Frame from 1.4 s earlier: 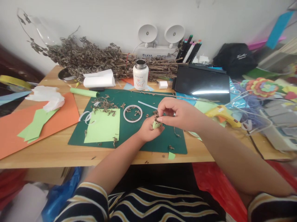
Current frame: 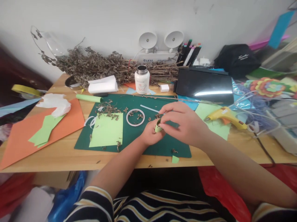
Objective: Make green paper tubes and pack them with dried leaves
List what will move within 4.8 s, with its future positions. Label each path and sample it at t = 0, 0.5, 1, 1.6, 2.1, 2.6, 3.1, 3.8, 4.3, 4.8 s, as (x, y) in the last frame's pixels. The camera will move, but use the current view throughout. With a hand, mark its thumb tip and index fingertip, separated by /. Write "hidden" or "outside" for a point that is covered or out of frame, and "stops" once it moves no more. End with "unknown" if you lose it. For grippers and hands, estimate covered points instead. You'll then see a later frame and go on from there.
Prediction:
right hand: (162, 122)/(162, 127) (166, 129)/(160, 129) (158, 134)/(163, 133) (160, 132)/(162, 133) (168, 111)/(160, 113) (164, 120)/(160, 124) (156, 127)/(150, 125) (163, 138)/(162, 138) (159, 138)/(153, 140) (166, 132)/(163, 135)

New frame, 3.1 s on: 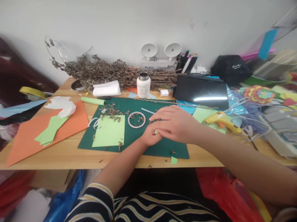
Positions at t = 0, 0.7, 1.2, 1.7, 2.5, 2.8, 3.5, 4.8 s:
right hand: (156, 128)/(151, 127) (163, 138)/(161, 138) (158, 139)/(153, 141) (165, 133)/(162, 135) (167, 125)/(165, 127) (165, 124)/(166, 129) (166, 119)/(170, 124) (172, 137)/(175, 139)

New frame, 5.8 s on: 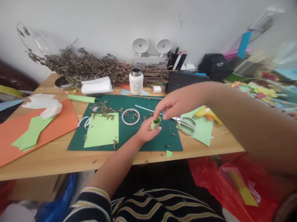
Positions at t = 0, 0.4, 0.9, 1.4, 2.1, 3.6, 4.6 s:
long translucent glue stick: (149, 110) (147, 110) (196, 62) hidden hidden hidden hidden

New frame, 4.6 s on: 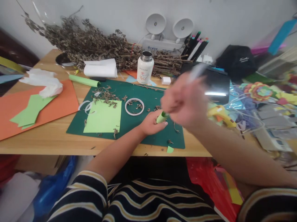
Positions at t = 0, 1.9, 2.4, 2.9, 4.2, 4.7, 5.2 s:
green paper tube: (161, 118) (161, 119) (162, 118) (161, 118) hidden (157, 119) (132, 106)
long translucent glue stick: hidden hidden (187, 87) hidden hidden (208, 95) (173, 110)

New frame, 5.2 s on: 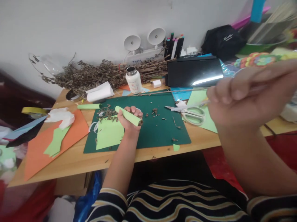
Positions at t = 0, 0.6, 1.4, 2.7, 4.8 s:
green paper tube: (129, 116) (133, 113) (139, 115) (131, 108) (137, 115)
long translucent glue stick: (156, 110) (152, 118) (155, 124) (168, 110) (177, 108)
left hand: (120, 107)/(129, 112) (125, 106)/(134, 112) (135, 107)/(139, 112) (123, 103)/(124, 105) (130, 104)/(127, 106)

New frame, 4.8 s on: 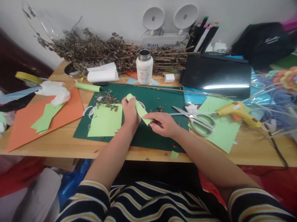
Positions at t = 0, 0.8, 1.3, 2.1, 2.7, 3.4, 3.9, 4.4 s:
left hand: (134, 95)/(130, 96) (135, 95)/(131, 96) (134, 96)/(131, 98) (132, 96)/(129, 96) (136, 98)/(133, 100) (136, 98)/(133, 98) (136, 96)/(131, 95) (140, 99)/(137, 97)
right hand: (153, 123)/(142, 120) (151, 123)/(142, 120) (148, 124)/(140, 119) (150, 121)/(140, 120) (150, 124)/(143, 122) (145, 127)/(142, 126) (147, 133)/(142, 123) (148, 126)/(145, 126)

